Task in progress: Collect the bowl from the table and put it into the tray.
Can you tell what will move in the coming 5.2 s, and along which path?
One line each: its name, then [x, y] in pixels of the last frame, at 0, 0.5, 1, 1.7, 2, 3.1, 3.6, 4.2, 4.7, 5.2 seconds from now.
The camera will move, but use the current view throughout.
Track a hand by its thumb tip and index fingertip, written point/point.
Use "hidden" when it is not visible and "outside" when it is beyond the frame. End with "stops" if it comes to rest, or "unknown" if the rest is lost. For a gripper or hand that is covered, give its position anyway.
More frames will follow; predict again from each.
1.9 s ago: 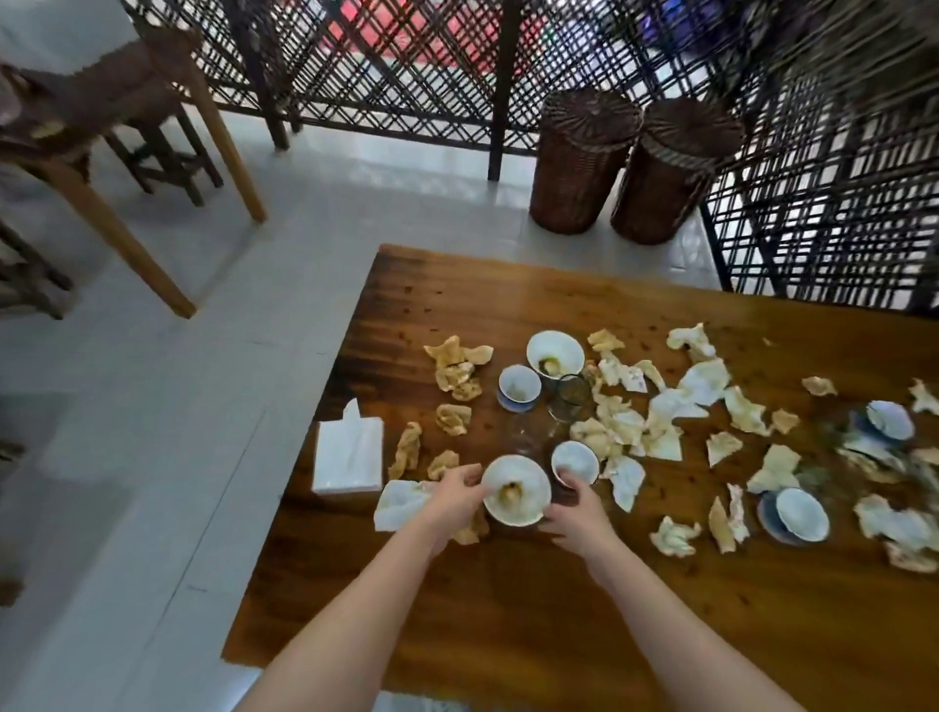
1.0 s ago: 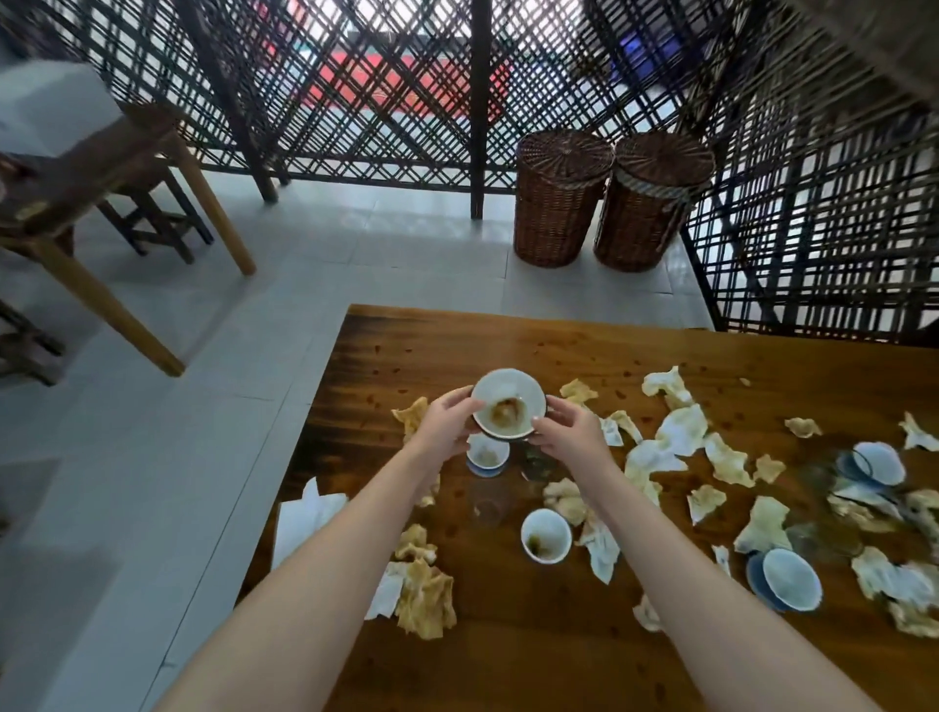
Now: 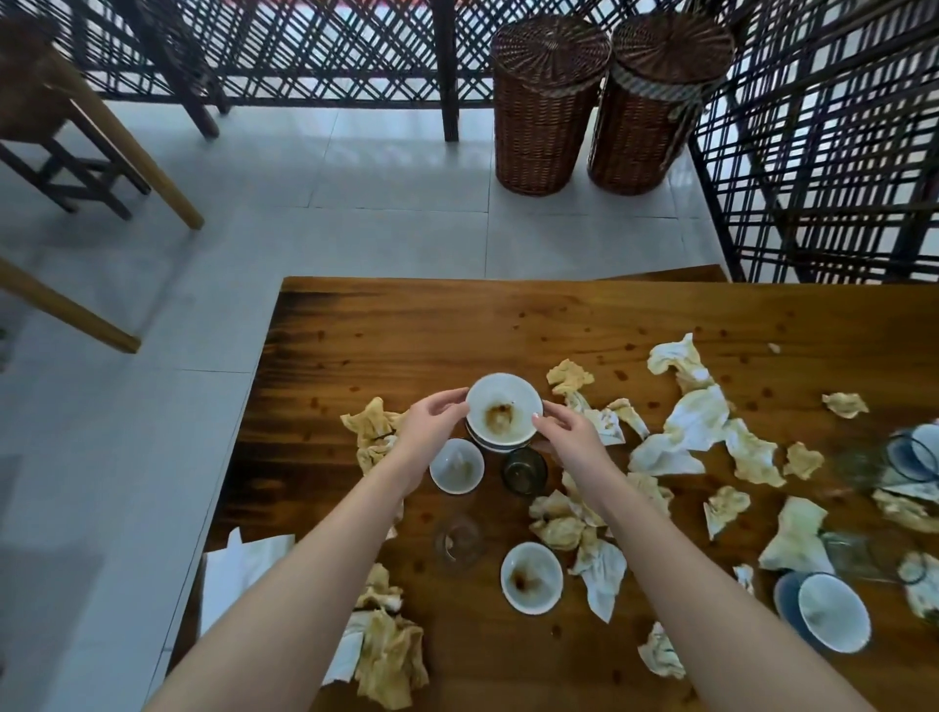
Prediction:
white bowl with brown stain: [503, 408] [516, 383] [688, 592] outside outside outside outside outside outside outside
white bowl with yellowish residue: [500, 429] [515, 407] [678, 642] outside outside outside outside hidden hidden hidden
left hand: [467, 398]/[470, 389] [482, 386]/[486, 368] [640, 571]/[633, 521] outside outside outside outside outside outside outside
right hand: [529, 415]/[538, 400] [546, 397]/[560, 368] [726, 640]/[754, 620] outside outside outside outside outside outside outside

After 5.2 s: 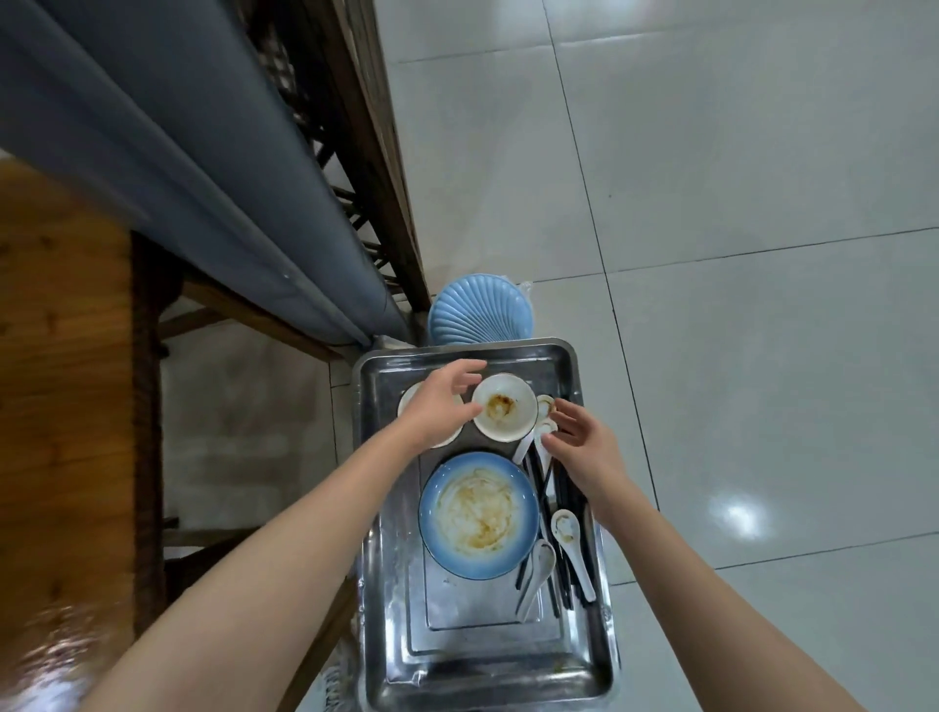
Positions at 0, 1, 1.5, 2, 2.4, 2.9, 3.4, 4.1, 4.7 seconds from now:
left hand: [483, 408]/[484, 364] outside unknown
right hand: [539, 438]/[552, 402] outside unknown

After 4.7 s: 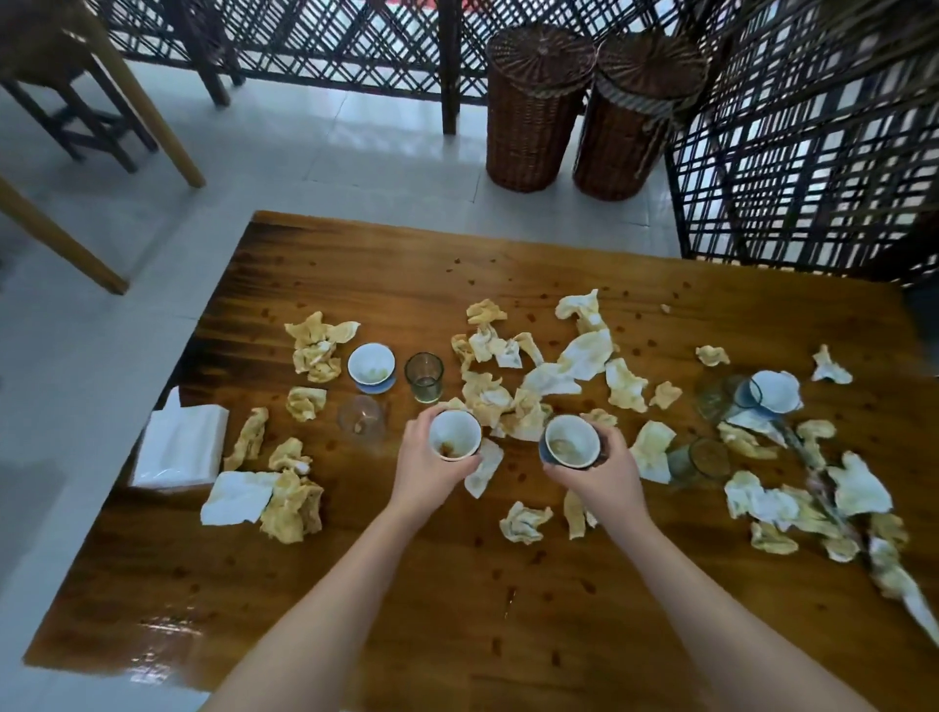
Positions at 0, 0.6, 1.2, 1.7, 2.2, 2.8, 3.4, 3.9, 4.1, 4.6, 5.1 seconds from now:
blue and white cup: [571, 443] [808, 540] outside outside outside outside outside outside outside outside outside
blue and white cup with brown stain: [455, 436] [676, 486] outside outside outside outside outside [937, 626] [935, 628] outside outside
left hand: [483, 455]/[450, 409] [713, 527]/[679, 455] outside outside outside outside outside outside/[921, 601] outside/[918, 603] outside outside
right hand: [539, 466]/[582, 424] [756, 546]/[816, 516] outside outside outside outside outside outside outside outside outside

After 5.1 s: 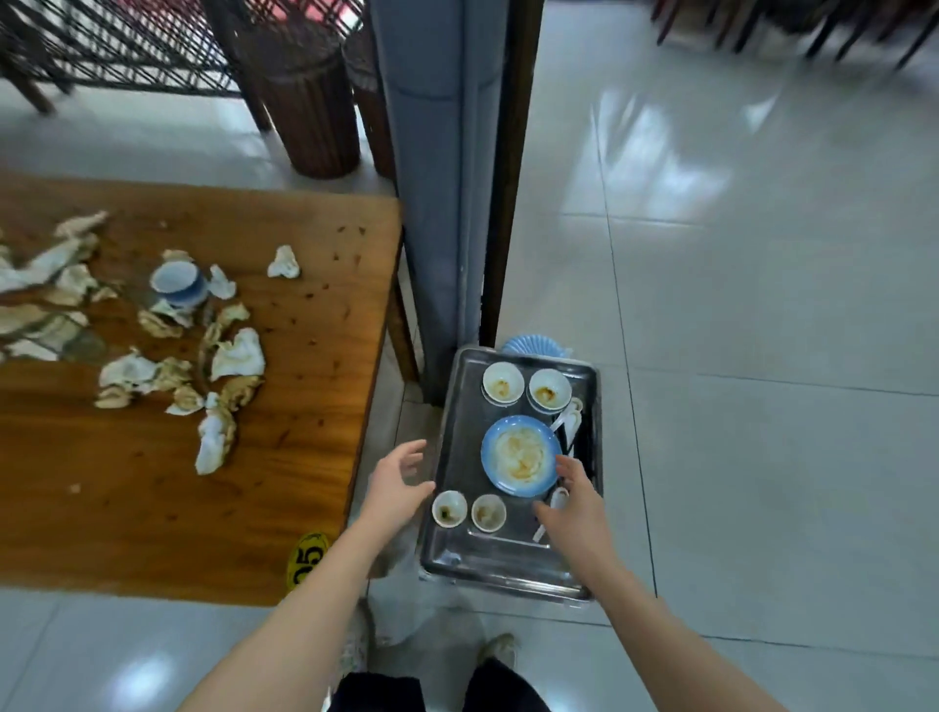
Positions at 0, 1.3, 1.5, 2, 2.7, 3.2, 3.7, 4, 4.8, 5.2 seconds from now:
blue and white cup: [178, 282] [178, 282] [178, 282] [180, 281] [170, 265] outside outside outside outside outside
left hand: [434, 487]/[425, 442] outside outside [9, 288]/outside outside outside outside outside outside outside
right hand: [535, 506]/[550, 460] [146, 404]/[153, 358] [161, 360]/[178, 317] [149, 297]/[186, 259] [129, 283]/[166, 239] outside outside outside outside outside

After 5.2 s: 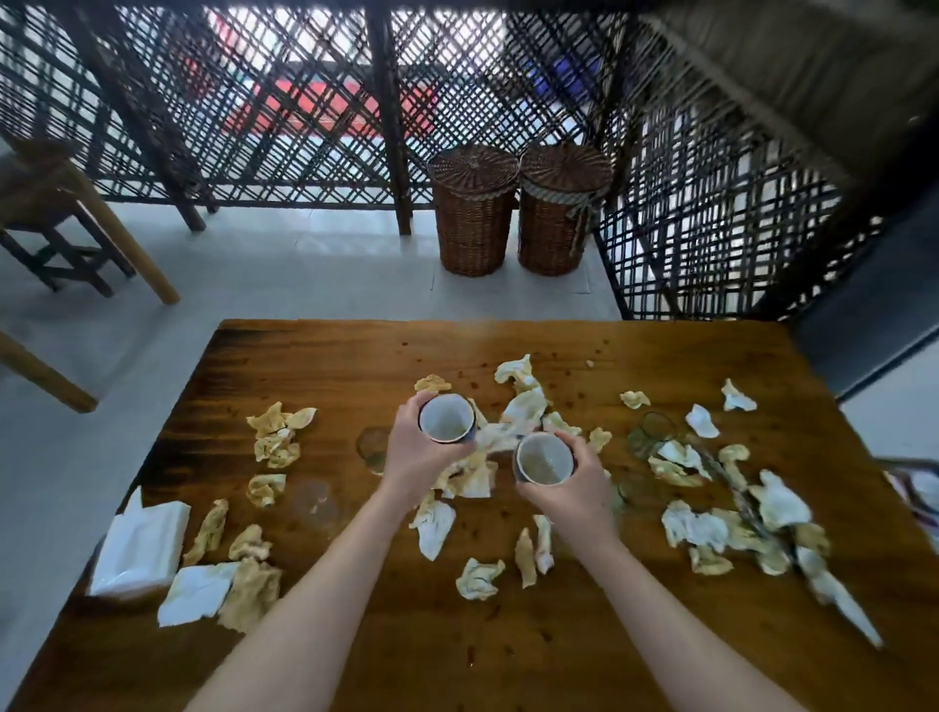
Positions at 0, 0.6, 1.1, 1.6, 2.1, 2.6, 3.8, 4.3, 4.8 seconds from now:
blue and white cup: [543, 460] outside outside outside outside outside outside outside outside
blue and white cup: [448, 420] [846, 622] outside outside outside outside outside outside outside
left hand: [479, 447]/[443, 400] [908, 686]/[853, 595] outside outside outside outside outside/[927, 662] outside/[934, 664] outside
right hand: [513, 482]/[548, 431] outside outside outside outside outside outside outside outside

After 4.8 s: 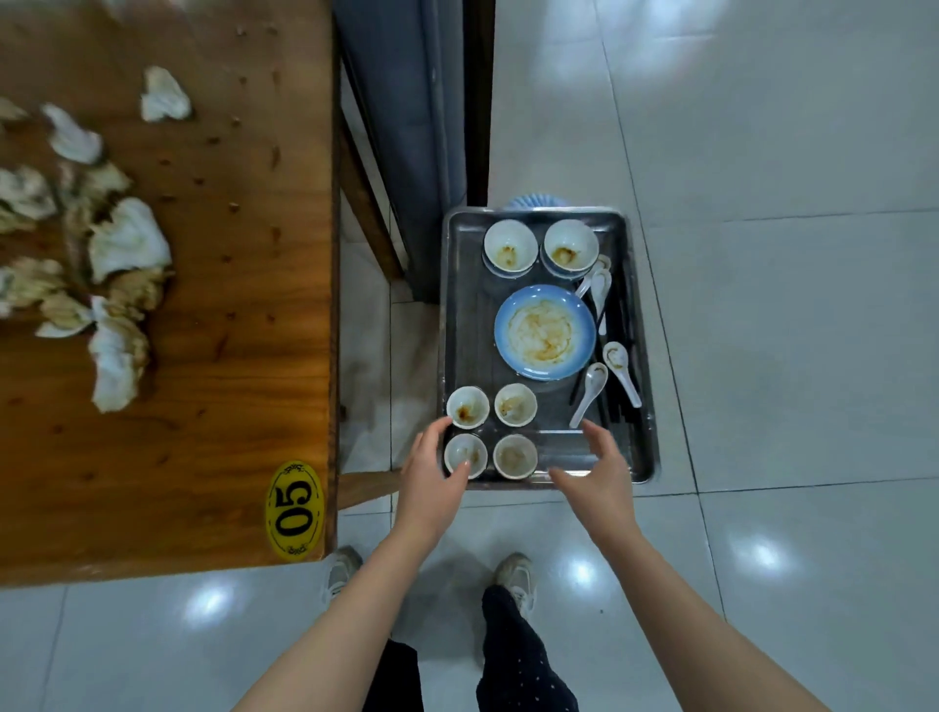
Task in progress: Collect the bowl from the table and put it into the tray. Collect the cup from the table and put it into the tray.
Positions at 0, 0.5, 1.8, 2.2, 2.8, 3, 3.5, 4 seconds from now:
left hand: [466, 462]/[454, 416] [398, 384]/[371, 316] outside outside outside outside outside outside
right hand: [546, 471]/[574, 423] [571, 373]/[589, 299] outside outside outside outside outside outside

